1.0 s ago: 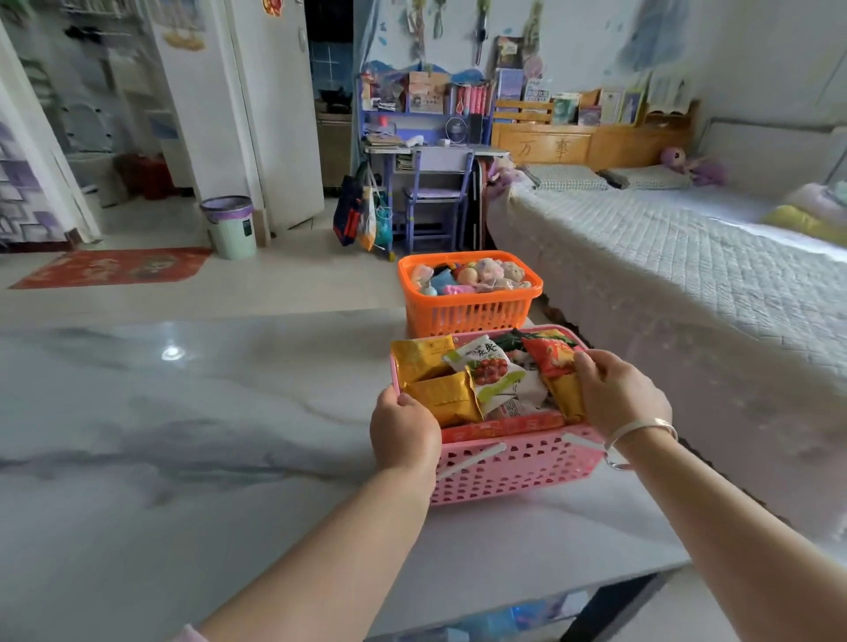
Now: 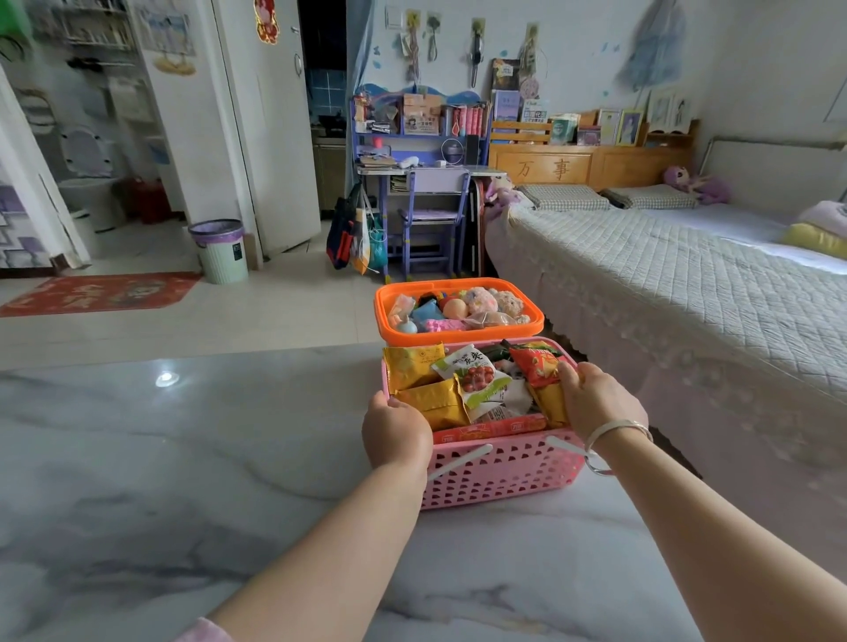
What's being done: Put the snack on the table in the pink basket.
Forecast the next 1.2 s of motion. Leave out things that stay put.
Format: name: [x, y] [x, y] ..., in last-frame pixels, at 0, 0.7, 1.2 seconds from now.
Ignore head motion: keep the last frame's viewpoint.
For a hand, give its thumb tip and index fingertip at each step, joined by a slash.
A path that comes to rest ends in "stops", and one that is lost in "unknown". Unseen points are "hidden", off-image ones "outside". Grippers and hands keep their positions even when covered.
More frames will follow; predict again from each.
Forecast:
right hand: [563, 357]/[570, 386] [554, 354]/[564, 382] [548, 352]/[561, 347]

